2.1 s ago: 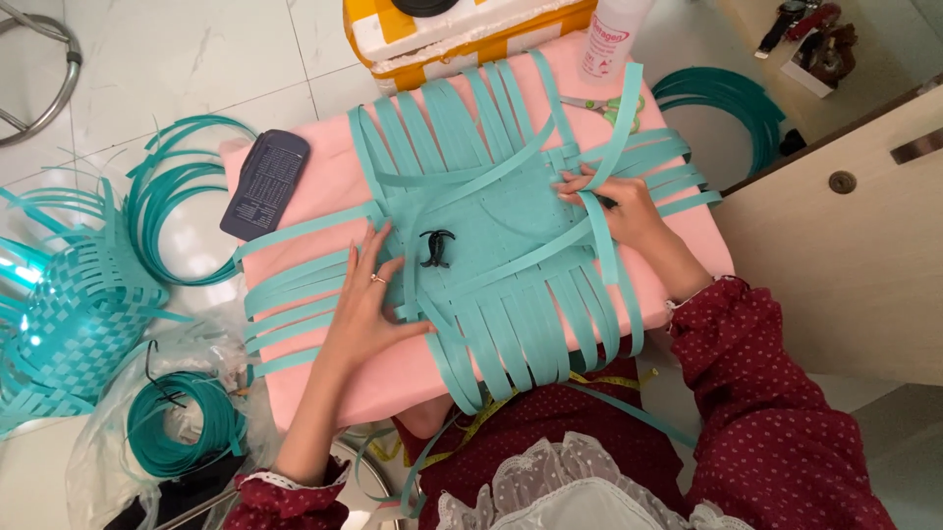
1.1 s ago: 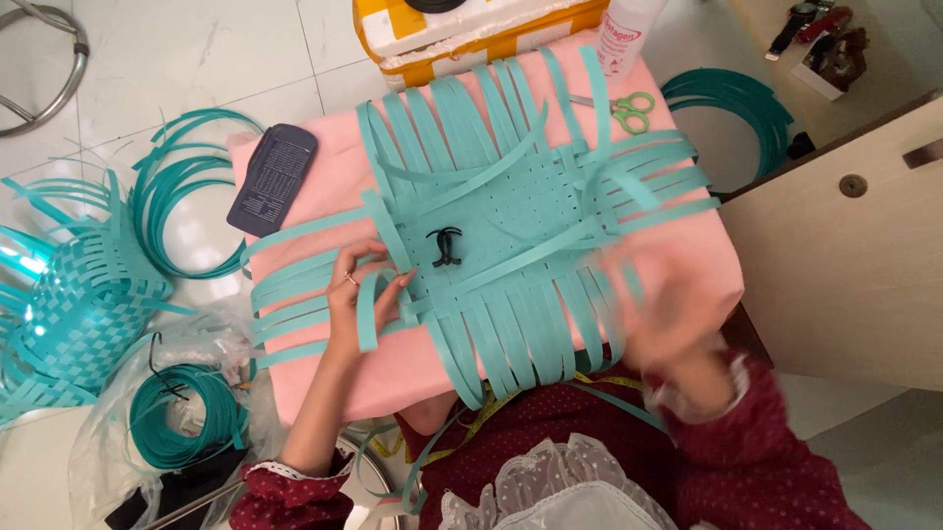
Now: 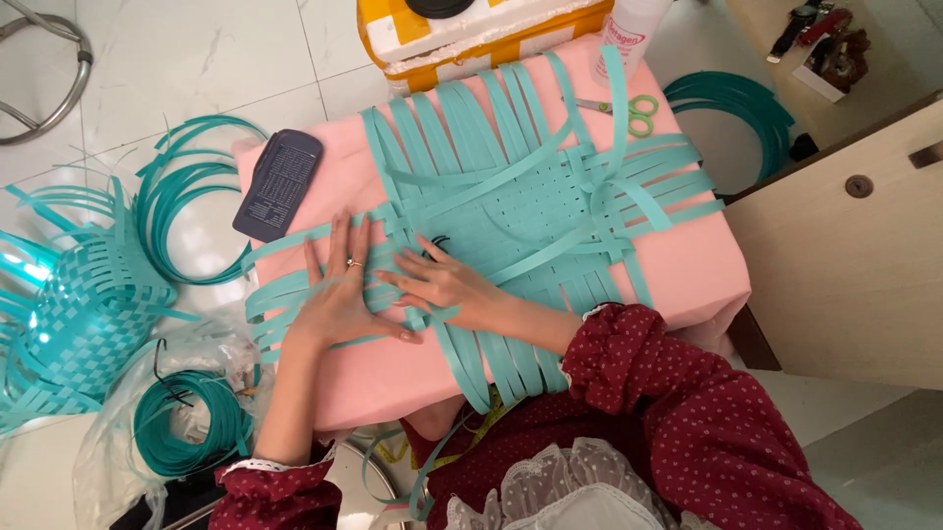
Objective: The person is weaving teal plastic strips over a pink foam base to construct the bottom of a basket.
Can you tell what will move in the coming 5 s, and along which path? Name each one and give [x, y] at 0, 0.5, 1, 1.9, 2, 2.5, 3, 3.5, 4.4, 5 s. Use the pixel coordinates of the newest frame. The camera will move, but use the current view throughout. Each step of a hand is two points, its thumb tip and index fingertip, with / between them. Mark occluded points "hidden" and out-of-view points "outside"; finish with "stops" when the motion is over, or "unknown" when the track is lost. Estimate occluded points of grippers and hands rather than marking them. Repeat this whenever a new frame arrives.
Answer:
left hand: [401, 337]/[369, 214] [398, 321]/[370, 220] [421, 336]/[392, 224] [426, 334]/[405, 241] [426, 335]/[403, 239] [426, 329]/[382, 218] [415, 324]/[385, 212] [410, 327]/[381, 219] [423, 332]/[391, 225] [425, 335]/[391, 225]
right hand: [401, 304]/[378, 278] [428, 299]/[385, 304] [417, 289]/[384, 296] [415, 299]/[403, 286] [415, 297]/[400, 287] [413, 298]/[400, 304] [417, 301]/[413, 306] [414, 301]/[394, 284] [408, 300]/[408, 295] [412, 286]/[423, 295]

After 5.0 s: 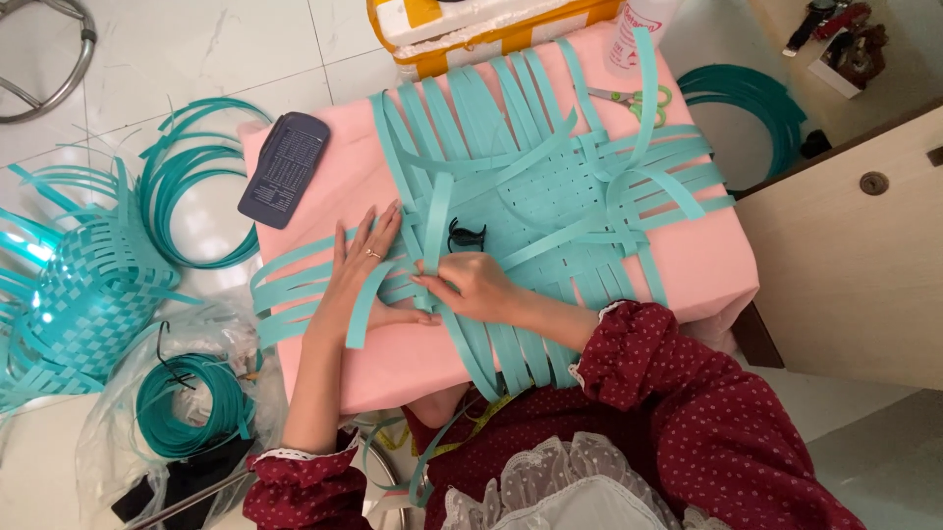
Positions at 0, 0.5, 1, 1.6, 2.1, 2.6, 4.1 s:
left hand: [432, 324]/[400, 212] [432, 329]/[400, 214] [437, 333]/[401, 209] [439, 339]/[399, 210] [440, 340]/[395, 210] [462, 396]/[389, 344] [569, 294]/[508, 164]
right hand: [421, 275]/[431, 284] [412, 305]/[406, 276] [529, 282]/[514, 252] [532, 293]/[531, 242] [528, 274]/[520, 206] [615, 252]/[611, 241] [649, 272]/[638, 141]

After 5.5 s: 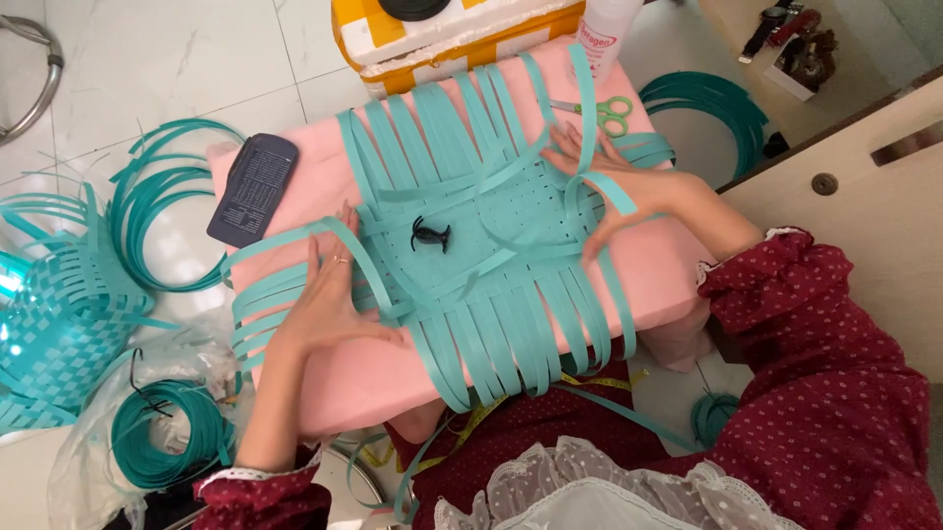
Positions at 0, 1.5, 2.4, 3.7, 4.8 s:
left hand: [409, 346]/[362, 210] [378, 243]/[374, 239] [346, 226]/[349, 225] [367, 254]/[357, 257] [379, 345]/[333, 221]
right hand: [583, 268]/[541, 151] [557, 193]/[548, 188] [555, 190]/[544, 190] [361, 312]/[351, 260] [389, 284]/[347, 271]

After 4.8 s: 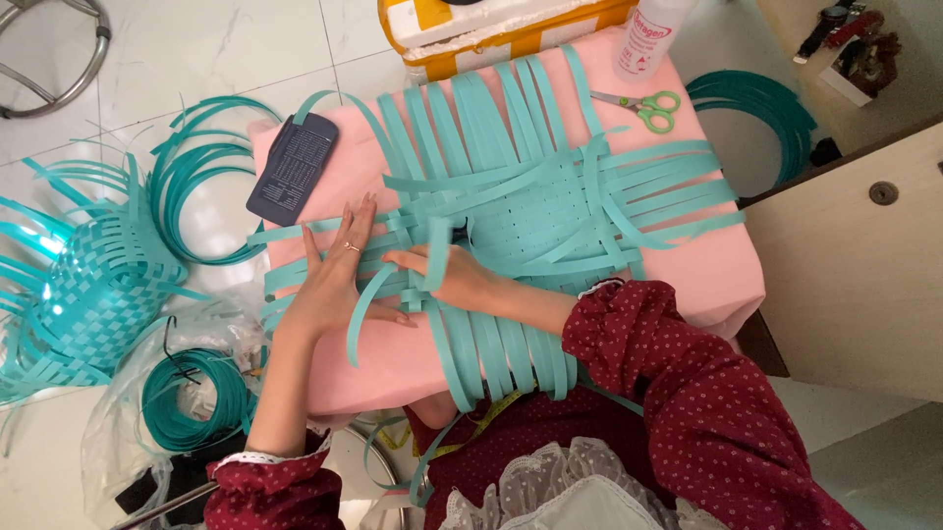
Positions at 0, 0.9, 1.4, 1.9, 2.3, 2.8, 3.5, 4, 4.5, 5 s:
black claw clip: [460, 231] [460, 231] [460, 231] [463, 195] [449, 186] [465, 207] stops
left hand: [413, 329]/[375, 203] [424, 322]/[387, 214] [420, 311]/[386, 217] [428, 322]/[382, 212] [432, 320]/[384, 212] [431, 318]/[384, 216] [415, 308]/[386, 211] [428, 317]/[399, 214] [432, 317]/[400, 219] [436, 319]/[401, 220]
right hand: [423, 270]/[383, 254] [409, 284]/[390, 266] [419, 264]/[391, 264] [406, 278]/[405, 204] [405, 286]/[412, 193] [416, 301]/[407, 215] [411, 304]/[395, 298] [423, 265]/[404, 258] [440, 284]/[433, 252] [496, 277]/[520, 266]

